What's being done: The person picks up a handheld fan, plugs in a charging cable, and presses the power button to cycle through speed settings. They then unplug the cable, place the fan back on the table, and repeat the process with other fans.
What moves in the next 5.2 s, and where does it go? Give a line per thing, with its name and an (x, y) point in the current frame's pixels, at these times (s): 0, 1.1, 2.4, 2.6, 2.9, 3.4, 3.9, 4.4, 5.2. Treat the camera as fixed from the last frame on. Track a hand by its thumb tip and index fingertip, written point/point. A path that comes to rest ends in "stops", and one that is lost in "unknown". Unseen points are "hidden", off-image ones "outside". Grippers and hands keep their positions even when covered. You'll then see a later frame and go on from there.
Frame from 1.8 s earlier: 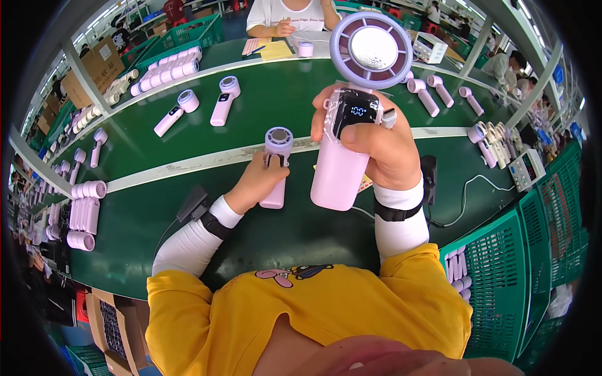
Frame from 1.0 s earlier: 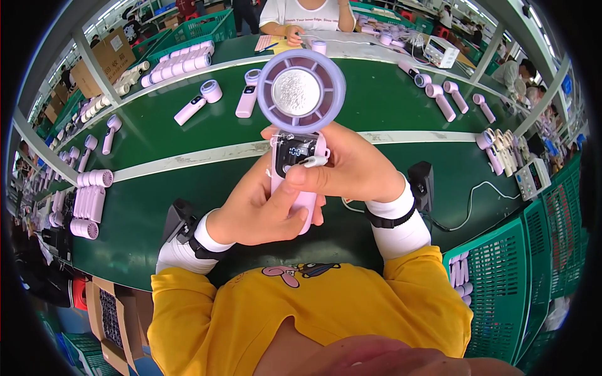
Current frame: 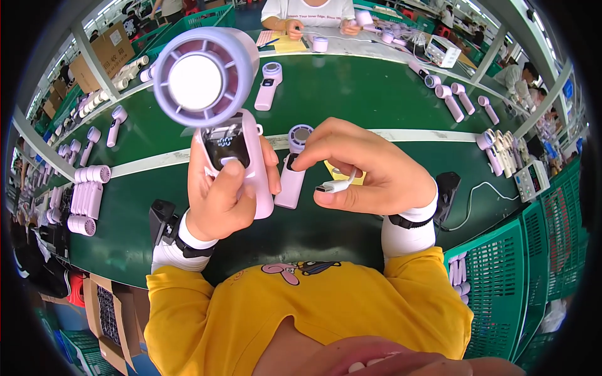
lilac handheld fan: (226, 141) (253, 117) (192, 147) (204, 141) (169, 142) (158, 176) (182, 230) (95, 221) (76, 192)
white charging cable: (337, 185) (369, 240) (351, 225) (340, 206) (255, 153) (229, 169) (222, 199) (234, 222) (251, 199)
left hand: (243, 167)/(245, 121) (274, 138)/(264, 103) (224, 153)/(223, 130) (231, 154)/(229, 128) (207, 155)/(203, 124) (183, 185)/(173, 167) (214, 228)/(203, 206) (112, 211)/(107, 204) (98, 179)/(92, 180)
right hand: (321, 202)/(301, 168) (362, 243)/(336, 213) (344, 234)/(313, 210) (320, 219)/(295, 197) (236, 175)/(236, 159) (216, 182)/(209, 200) (222, 197)/(227, 227) (229, 207)/(234, 227) (251, 188)/(254, 197)

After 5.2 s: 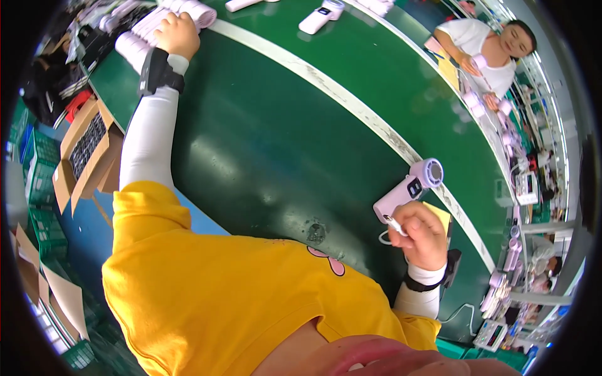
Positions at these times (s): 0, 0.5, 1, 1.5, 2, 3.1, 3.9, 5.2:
lilac handheld fan: (162, 23) (172, 35) stops
lilac handheld fan: (321, 16) (338, 17) (425, 37) (514, 199) (500, 202) (492, 187) (493, 207) (463, 214)
white charging cable: (396, 226) (479, 255) (515, 243) (529, 339) (534, 322) (536, 312) (543, 242) (493, 262)
left hand: (193, 25)/(184, 21) (323, 22)/(310, 20) (377, 36)/(381, 27) (480, 199)/(503, 166) (472, 215)/(506, 182) (469, 199)/(497, 167) (467, 219)/(496, 192) (477, 255)/(474, 218)
right hand: (409, 221)/(398, 224) (485, 260)/(470, 249) (521, 254)/(499, 250) (526, 344)/(519, 331) (530, 332)/(526, 312) (534, 323)/(532, 302) (539, 257)/(530, 235) (527, 272)/(540, 226)

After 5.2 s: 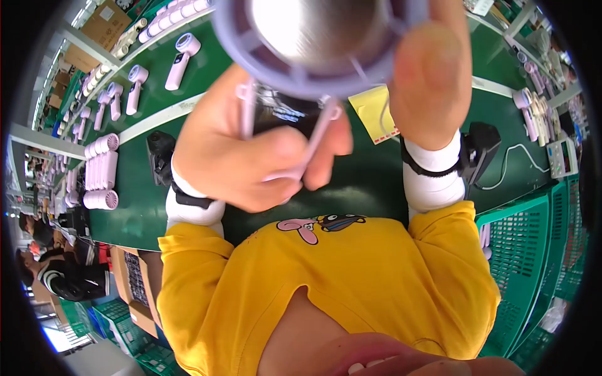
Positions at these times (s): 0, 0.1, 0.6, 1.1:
lilac handheld fan: (108, 170) (101, 169) (80, 199) (80, 199)
lilac handheld fan: (292, 99) (132, 97) (141, 346) (154, 352)
white charging cable: (385, 113) (398, 51) (498, 31) (460, 16)
left hand: (283, 150)/(331, 79) (66, 185)/(177, 63) (114, 343)/(62, 283) outside/(96, 343)
right hand: (500, 56)/outside (472, 15)/outside (544, 57)/outside (505, 38)/outside

